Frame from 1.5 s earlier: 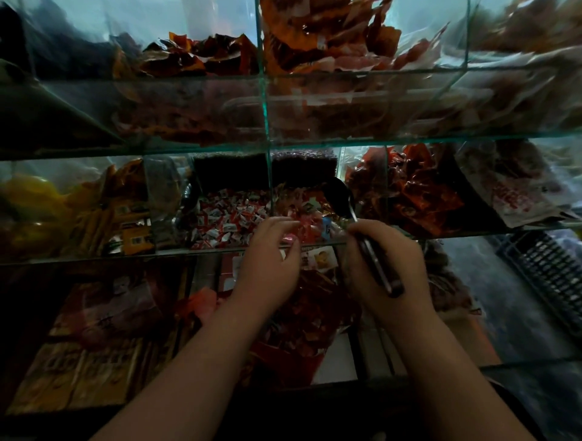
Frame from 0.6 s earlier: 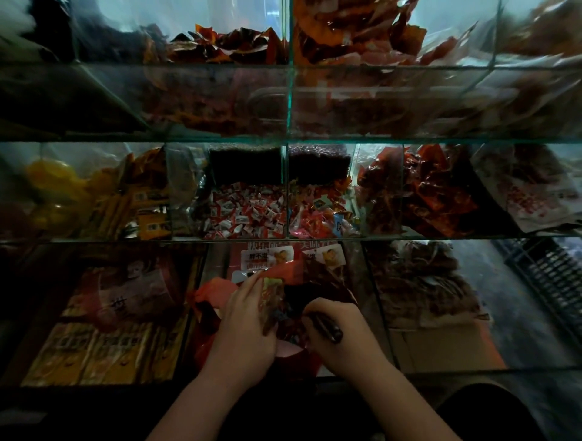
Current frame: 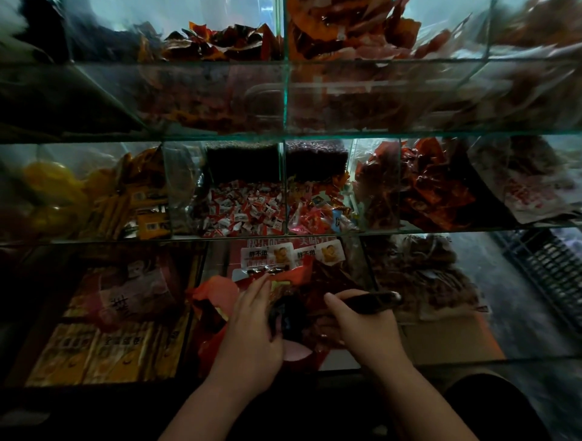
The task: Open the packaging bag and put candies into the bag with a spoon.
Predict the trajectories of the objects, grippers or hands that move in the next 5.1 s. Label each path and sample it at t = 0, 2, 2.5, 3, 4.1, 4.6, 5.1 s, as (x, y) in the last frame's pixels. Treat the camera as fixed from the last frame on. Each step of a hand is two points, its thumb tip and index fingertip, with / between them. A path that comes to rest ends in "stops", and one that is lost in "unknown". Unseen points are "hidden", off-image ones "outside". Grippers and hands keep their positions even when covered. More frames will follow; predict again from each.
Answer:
black ladle with steel shaft: (341, 307) (414, 272) (347, 329) (342, 321) (399, 311) (419, 299) (443, 284)
red plastic candy bag: (277, 316) (292, 309) (280, 314) (278, 316) (280, 315) (282, 319) (288, 319)
left hand: (277, 323)/(269, 271) (283, 278)/(286, 262) (283, 312)/(281, 274) (289, 328)/(273, 270) (307, 320)/(300, 267) (315, 300)/(299, 277) (328, 259)/(323, 232)
right hand: (325, 297)/(324, 305) (384, 278)/(374, 279) (332, 339)/(318, 321) (324, 317)/(326, 326) (381, 279)/(373, 294) unknown

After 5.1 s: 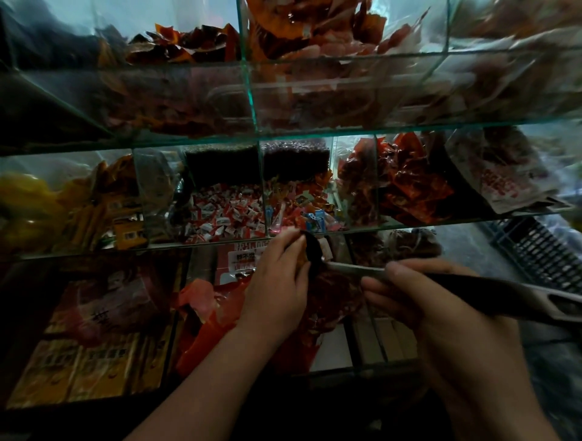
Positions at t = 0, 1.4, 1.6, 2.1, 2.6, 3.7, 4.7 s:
black ladle with steel shaft: (414, 280) (355, 320) (305, 313) (328, 315) (372, 309) (414, 242) (366, 322)
red plastic candy bag: (268, 323) (262, 321) (260, 320) (258, 317) (255, 320) (279, 315) (259, 323)
left hand: (307, 260)/(302, 232) (256, 312)/(264, 289) (266, 320)/(268, 283) (267, 318)/(253, 277) (282, 305)/(282, 279) (318, 208)/(311, 184) (252, 325)/(259, 290)
right hand: (382, 269)/(389, 271) (321, 312)/(324, 328) (289, 311)/(292, 318) (319, 291)/(311, 295) (359, 282)/(354, 294) (389, 226)/(396, 223) (335, 321)/(341, 321)

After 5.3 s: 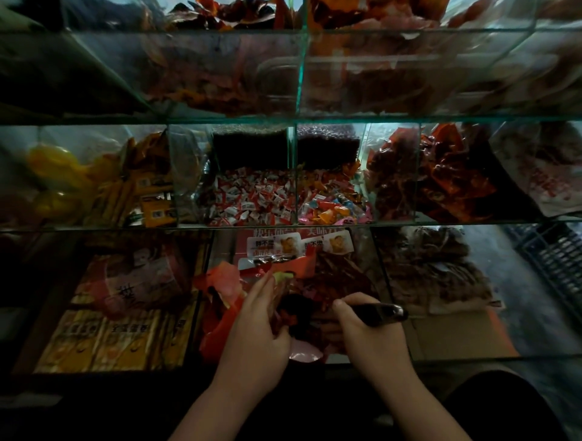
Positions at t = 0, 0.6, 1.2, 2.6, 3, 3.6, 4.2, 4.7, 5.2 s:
black ladle with steel shaft: (341, 315) (381, 313) (445, 304) (430, 344) (343, 328) (343, 316) (377, 309) (394, 310) (439, 313)
red plastic candy bag: (286, 307) (290, 307) (293, 310) (294, 314) (290, 304) (291, 309) (289, 311) (292, 313) (327, 315)
left hand: (286, 319)/(278, 265) (290, 320)/(278, 265) (329, 271)/(306, 230) (294, 310)/(289, 273) (305, 320)/(277, 259) (310, 323)/(278, 260) (305, 334)/(274, 264) (296, 329)/(272, 262) (325, 289)/(304, 251)
right hand: (334, 299)/(326, 305) (382, 299)/(374, 306) (459, 285)/(452, 299) (394, 347)/(399, 355) (332, 344)/(315, 311) (325, 309)/(324, 316) (373, 284)/(367, 294) (395, 283)/(388, 299) (434, 284)/(437, 299)

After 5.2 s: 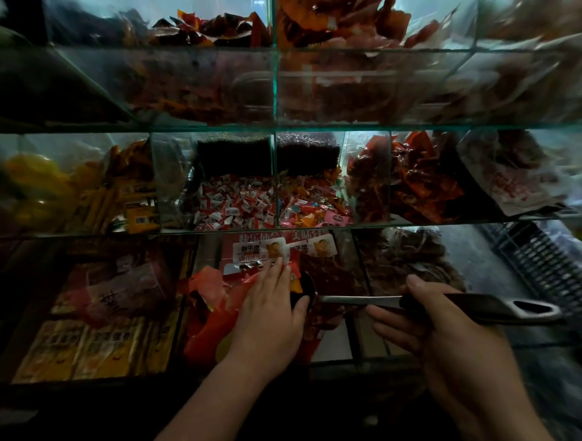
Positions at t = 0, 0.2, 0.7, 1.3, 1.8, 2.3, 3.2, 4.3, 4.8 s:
black ladle with steel shaft: (405, 304) (411, 306) (451, 252) (385, 226) (393, 313) (311, 305) (343, 309) (426, 301) (429, 213)
red plastic candy bag: (270, 312) (270, 312) (270, 312) (270, 312) (270, 312) (270, 305) (270, 308) (297, 302) (297, 302)
left hand: (305, 287)/(285, 253) (306, 285)/(289, 252) (333, 212)/(326, 189) (320, 203)/(310, 176) (273, 289)/(279, 275) (269, 317)/(272, 273) (272, 324)/(267, 271) (317, 282)/(302, 249) (321, 164)/(327, 171)
right hand: (401, 277)/(402, 290) (382, 317)/(389, 303) (418, 245)/(428, 235) (365, 235)/(362, 220) (348, 327)/(347, 316) (296, 307)/(298, 309) (343, 284)/(334, 298) (408, 291)/(409, 282) (418, 193)/(418, 195)

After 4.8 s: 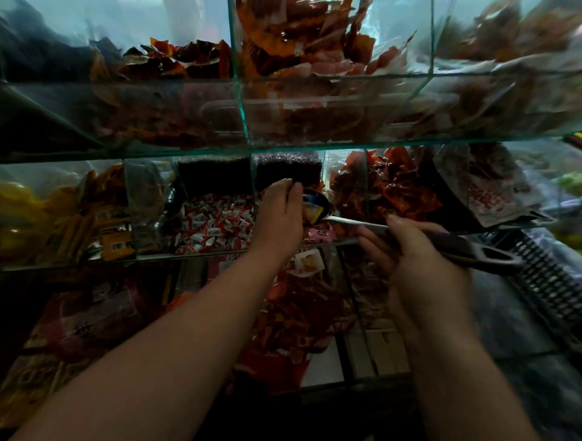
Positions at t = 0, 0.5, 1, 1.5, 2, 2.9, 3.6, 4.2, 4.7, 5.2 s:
black ladle with steel shaft: (400, 235) (375, 260) (366, 346) (294, 344) (304, 336) (374, 322) (403, 320) (376, 219) (365, 253) (328, 342)
red plastic candy bag: (277, 330) (277, 330) (246, 337) (240, 336) (238, 338) (235, 340) (272, 339) (272, 339) (272, 339) (248, 347)
left hand: (297, 185)/(304, 191) (280, 244)/(280, 224) (246, 343)/(244, 306) (236, 358)/(232, 292) (244, 369)/(232, 290) (271, 339)/(252, 286) (286, 289)/(266, 254) (314, 210)/(296, 185) (283, 257)/(273, 230) (251, 334)/(255, 305)
right hand: (388, 214)/(388, 217) (335, 271)/(342, 264) (348, 358)/(343, 359) (284, 349)/(281, 355) (298, 333)/(293, 340) (384, 297)/(378, 314) (370, 310)/(368, 294) (359, 215)/(362, 215) (333, 255)/(335, 254) (308, 353)/(303, 348)

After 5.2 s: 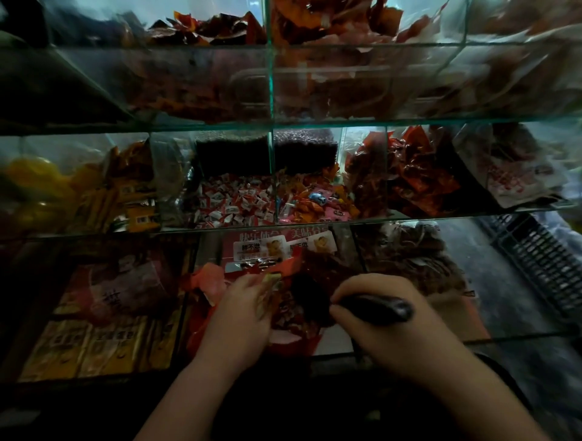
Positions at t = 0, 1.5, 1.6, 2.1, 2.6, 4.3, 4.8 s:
black ladle with steel shaft: (350, 305) (327, 300) (339, 302) (401, 301) (429, 298) (347, 306) (326, 311)
red plastic candy bag: (276, 306) (268, 303) (269, 305) (272, 305) (274, 309) (271, 304) (263, 306)
left hand: (271, 303)/(275, 277) (292, 324)/(260, 266) (284, 325)/(259, 268) (290, 293)/(262, 255) (307, 276)/(292, 242) (269, 318)/(255, 266) (274, 322)/(246, 266)
right hand: (330, 315)/(326, 309) (312, 295)/(308, 296) (323, 292)/(320, 294) (380, 287)/(377, 295) (403, 285)/(402, 291) (330, 311)/(325, 305) (310, 314)/(307, 308)

